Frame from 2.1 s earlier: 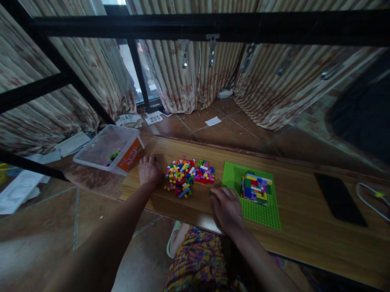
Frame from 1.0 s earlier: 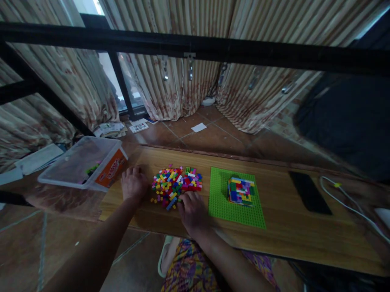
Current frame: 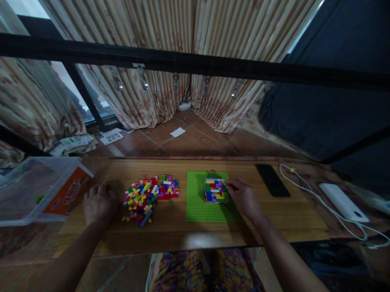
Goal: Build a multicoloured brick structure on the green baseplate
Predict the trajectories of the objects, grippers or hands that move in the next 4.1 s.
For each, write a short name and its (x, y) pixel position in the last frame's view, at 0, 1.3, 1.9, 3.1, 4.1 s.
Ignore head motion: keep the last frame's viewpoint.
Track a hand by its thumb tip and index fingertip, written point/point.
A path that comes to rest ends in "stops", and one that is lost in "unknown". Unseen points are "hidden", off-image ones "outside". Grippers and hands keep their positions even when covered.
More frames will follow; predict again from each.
right hand: (228, 186)/(223, 185) (227, 185)/(222, 185) (228, 184)/(228, 181) (235, 179)/(229, 180) (147, 232)/(141, 229)

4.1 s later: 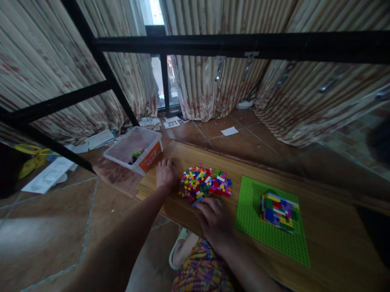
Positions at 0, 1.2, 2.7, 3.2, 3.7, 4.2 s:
small magenta brick: hidden (192, 200) (220, 223) (214, 223) hidden hidden
small red brick: hidden hidden hidden (226, 223) (222, 197) hidden
left hand: (173, 167)/(174, 163) (173, 167)/(175, 163) (226, 227)/(224, 226) (215, 216)/(213, 220) (209, 203)/(213, 201) (206, 201)/(211, 197)
right hand: (199, 211)/(194, 206) (193, 203)/(192, 200) (224, 225)/(221, 221) (227, 214)/(222, 212) (227, 198)/(222, 198) (228, 182)/(223, 181)

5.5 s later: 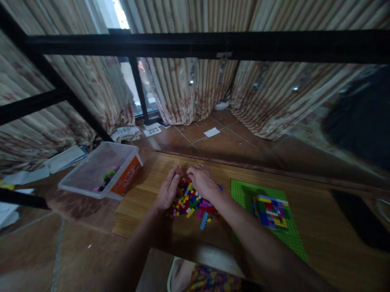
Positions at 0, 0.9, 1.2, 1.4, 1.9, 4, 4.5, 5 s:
small yellow brick: hidden hidden hidden hidden hidden hidden (228, 216) (270, 206)
left hand: (178, 176)/(178, 166) (274, 229)/(268, 211) (282, 224)/(280, 209) (284, 224)/(279, 207) (285, 227)/(277, 208) (167, 217)/(169, 213) (230, 219)/(228, 215) (271, 210)/(270, 207)
right hand: (189, 176)/(186, 178) (282, 204)/(274, 203) (279, 202)/(275, 201) (279, 203)/(277, 201) (280, 198)/(275, 193) (309, 235)/(303, 231) (314, 233)/(305, 228) (308, 232)/(298, 226)

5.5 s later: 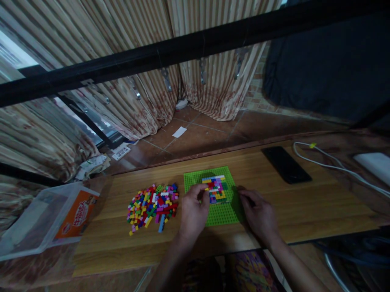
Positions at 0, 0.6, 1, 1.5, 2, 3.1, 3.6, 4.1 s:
left hand: (207, 192)/(210, 189) (214, 187)/(218, 189) (215, 185)/(216, 182) (215, 188)/(218, 189) (215, 188)/(217, 190) (126, 221)/(129, 216) (129, 210)/(134, 207) (133, 213)/(137, 212)

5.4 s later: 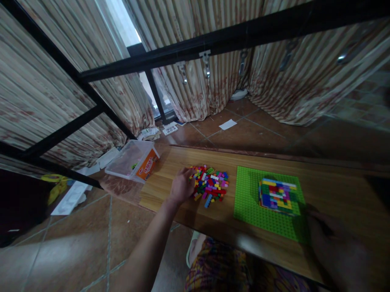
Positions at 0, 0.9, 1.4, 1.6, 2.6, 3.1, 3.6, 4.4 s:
long white brick: hidden hidden (215, 176) (246, 181) (272, 183) (272, 183) (274, 184) (269, 184)
left hand: (192, 179)/(197, 174) (201, 179)/(205, 175) (215, 177)/(218, 175) (245, 182)/(249, 182) (269, 185)/(277, 182) (271, 179)/(272, 177) (273, 180)/(273, 179) (236, 186)/(238, 183)

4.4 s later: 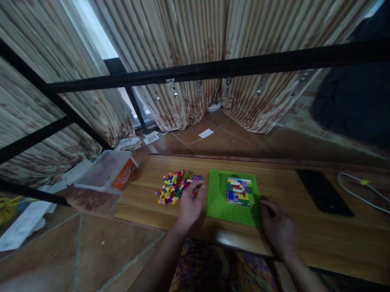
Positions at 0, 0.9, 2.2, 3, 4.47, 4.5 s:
left hand: (206, 186)/(208, 184) (174, 207)/(176, 203) (162, 200)/(163, 198) (152, 178)/(154, 174) stops
right hand: (264, 206)/(261, 204) (263, 208)/(262, 204) (264, 207)/(264, 203) (183, 187)/(183, 185) (249, 187)/(242, 185) (248, 187)/(242, 185)

